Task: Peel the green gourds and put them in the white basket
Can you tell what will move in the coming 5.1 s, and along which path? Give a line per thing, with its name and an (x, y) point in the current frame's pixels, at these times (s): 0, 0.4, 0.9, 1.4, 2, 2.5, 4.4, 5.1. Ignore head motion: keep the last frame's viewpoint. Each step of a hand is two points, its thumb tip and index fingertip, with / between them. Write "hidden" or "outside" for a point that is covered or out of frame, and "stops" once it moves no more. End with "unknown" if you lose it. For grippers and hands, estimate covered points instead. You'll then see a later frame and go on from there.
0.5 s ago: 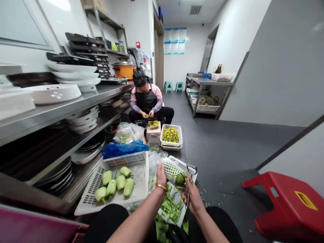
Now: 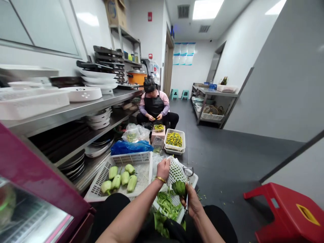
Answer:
metal vegetable peeler: (188, 180) (205, 202) (200, 187) (177, 176) (173, 168) (170, 190) (166, 183) (172, 171)
green gourd with stem: (179, 186) (195, 210) (189, 184) (160, 173) (160, 173) hidden (157, 167) (156, 168)
right hand: (185, 182)/(181, 184) (206, 214)/(196, 206) (198, 189)/(191, 182) (178, 177)/(174, 176) (173, 172)/(171, 169) (172, 196)/(168, 193) (168, 193)/(166, 186) (172, 178)/(170, 173)

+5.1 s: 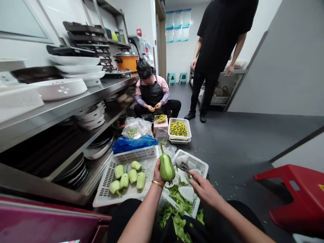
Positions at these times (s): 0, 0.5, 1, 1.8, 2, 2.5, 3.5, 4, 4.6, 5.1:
metal vegetable peeler: (187, 171) (193, 215) (181, 177) (193, 206) (184, 165) (187, 175) (183, 193) (185, 198) (188, 182) (183, 197)
right hand: (189, 181)/(184, 173) (193, 216)/(186, 208) (183, 191)/(178, 181) (194, 212)/(188, 204) (186, 171)/(182, 164) (189, 187)/(184, 177) (187, 206)/(181, 193) (186, 206)/(180, 194) (191, 192)/(186, 184) (186, 202)/(180, 192)

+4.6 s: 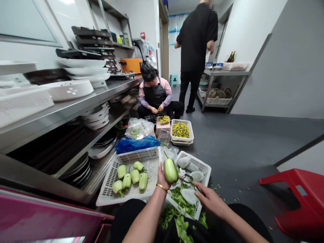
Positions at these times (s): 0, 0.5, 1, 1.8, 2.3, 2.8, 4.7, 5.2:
metal vegetable peeler: (191, 182) (187, 197) (182, 163) (191, 198) (197, 207) (188, 206) (188, 214) (183, 184)
green gourd with stem: (170, 171) (170, 167) (173, 170) (170, 167) (168, 165) (166, 164) (166, 163) (168, 166)
left hand: (162, 161)/(171, 163) (164, 159)/(169, 160) (168, 160)/(170, 157) (163, 158)/(167, 156) unknown
right hand: (195, 192)/(189, 184) (190, 202)/(184, 192) (185, 172)/(181, 163) (193, 201)/(188, 190) (199, 212)/(190, 203) (189, 207)/(183, 197) (190, 212)/(183, 202) (185, 196)/(180, 186)

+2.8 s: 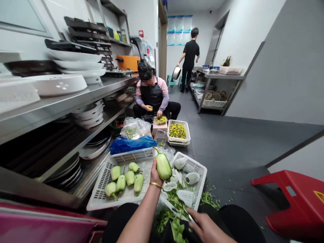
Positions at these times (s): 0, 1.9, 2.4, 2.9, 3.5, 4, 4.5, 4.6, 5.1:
metal vegetable peeler: (186, 211) (187, 219) (182, 188) (180, 161) (189, 171) (195, 215) (187, 216) (193, 203) (188, 204)
green gourd with stem: (164, 166) (164, 166) (166, 169) (169, 171) (168, 170) (166, 169) stops
left hand: (156, 158)/(163, 159) (158, 159)/(160, 155) (160, 162)/(161, 155) (162, 163)/(166, 158) (162, 161)/(169, 162) unknown
right hand: (187, 212)/(181, 201) (188, 217)/(181, 206) (184, 201)/(178, 190) (182, 169)/(178, 161) (193, 179)/(187, 171) (197, 226)/(187, 215) (190, 221)/(181, 211) (197, 214)/(188, 206) (192, 211)/(184, 199)

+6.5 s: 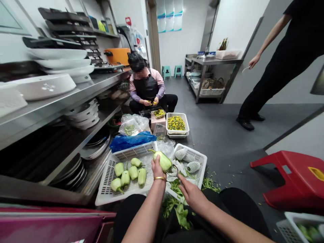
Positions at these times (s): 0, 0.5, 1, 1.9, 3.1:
metal vegetable peeler: (177, 173) (176, 177) (184, 174) (188, 175) (196, 201)
right hand: (182, 188)/(177, 176) (176, 185)/(172, 170) (189, 182)/(184, 173) (192, 186)/(186, 178) (200, 211)/(191, 202)

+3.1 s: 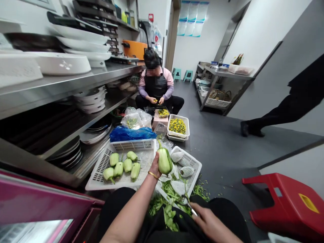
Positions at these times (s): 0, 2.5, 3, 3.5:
metal vegetable peeler: (189, 205) (176, 154) (179, 170) (178, 162)
left hand: (157, 152)/(165, 152) (164, 155)/(166, 154) (163, 153)/(163, 151) (162, 153)/(163, 151)
right hand: (192, 215)/(184, 205) (177, 164)/(175, 155) (181, 180)/(177, 170) (180, 173)/(176, 162)

